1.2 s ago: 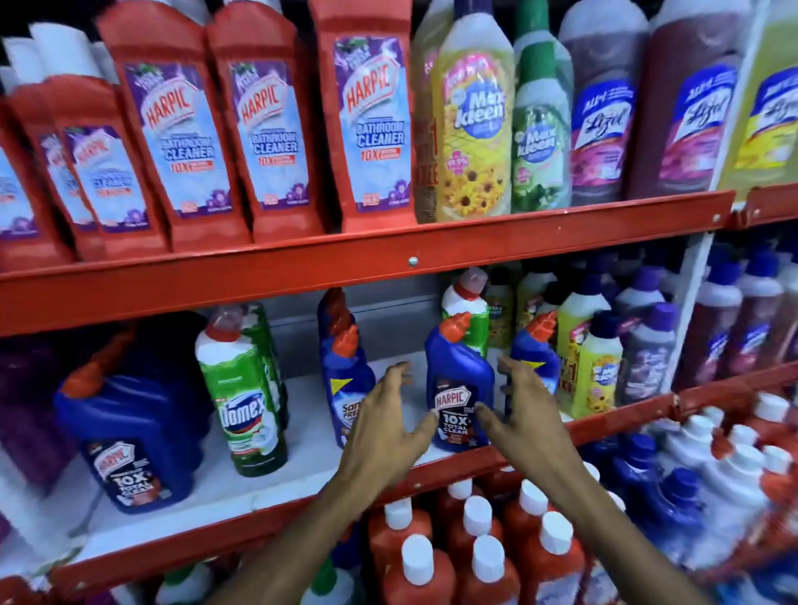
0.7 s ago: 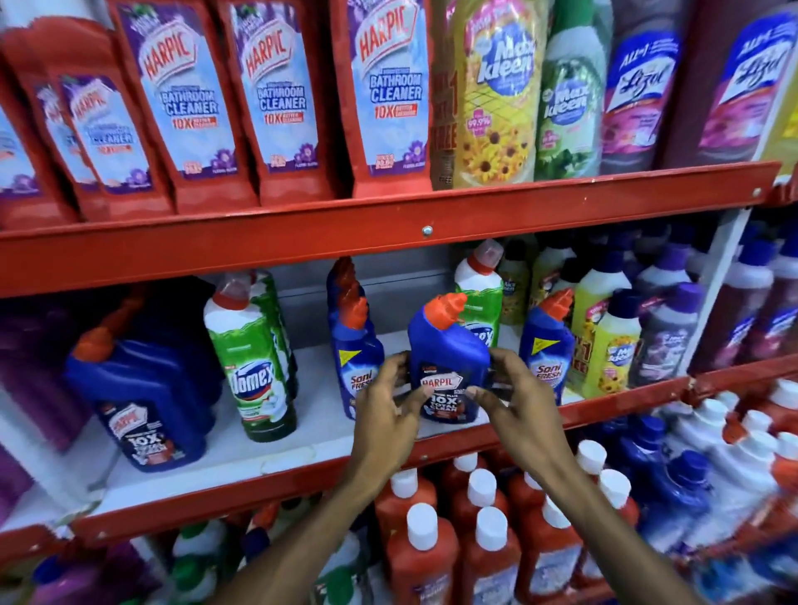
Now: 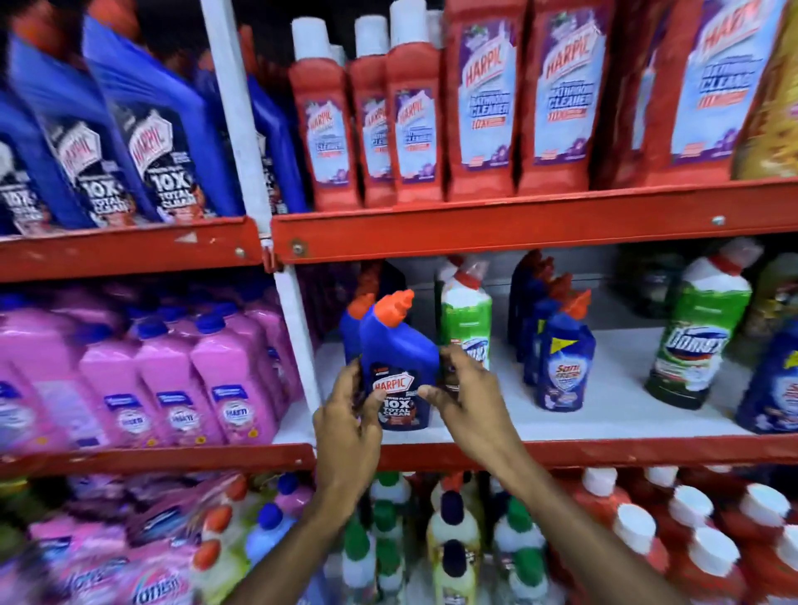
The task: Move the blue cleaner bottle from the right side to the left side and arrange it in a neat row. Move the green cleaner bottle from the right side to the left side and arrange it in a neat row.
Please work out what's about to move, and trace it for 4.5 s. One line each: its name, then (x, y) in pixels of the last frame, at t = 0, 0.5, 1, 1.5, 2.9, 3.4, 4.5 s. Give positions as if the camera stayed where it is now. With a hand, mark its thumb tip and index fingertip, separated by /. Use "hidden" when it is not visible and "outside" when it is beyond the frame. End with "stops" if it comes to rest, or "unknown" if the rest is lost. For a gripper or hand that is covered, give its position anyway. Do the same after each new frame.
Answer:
blue Harpic cleaner bottle: (397, 365) (369, 381) (364, 385) stops
green Domex cleaner bottle: (701, 327) (701, 327) (701, 327) (701, 327) (481, 357) (474, 357) (474, 357)
left hand: (379, 389)/(371, 359) (355, 410)/(332, 369) (513, 441)/(509, 375) (673, 383)/(655, 341) (478, 389)/(467, 367) (511, 405)/(489, 353) (777, 398)/(757, 379)
right hand: (425, 394)/(429, 360) (394, 402)/(402, 369) (580, 429)/(594, 357) (681, 398)/(719, 350) (497, 385)/(494, 356) (563, 403)/(569, 348) outside

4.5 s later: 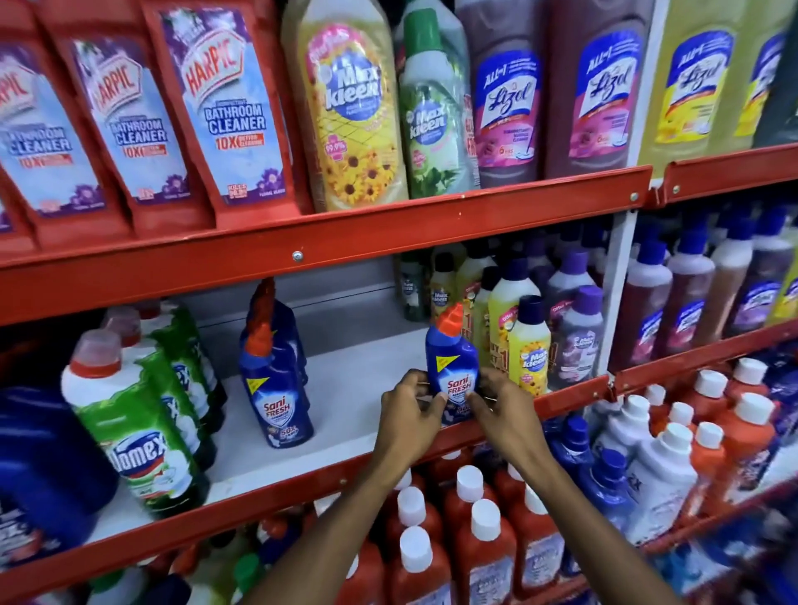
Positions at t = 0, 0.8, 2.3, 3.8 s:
blue Sani Fresh cleaner bottle: (451, 365) (263, 414) (282, 412) (221, 434)
left hand: (443, 394)/(435, 378) (253, 452)/(247, 433) (225, 402)/(267, 411) (14, 536)/(41, 487)
right hand: (473, 396)/(468, 373) (291, 445)/(285, 419) (322, 424)/(314, 408) (149, 494)/(144, 464)

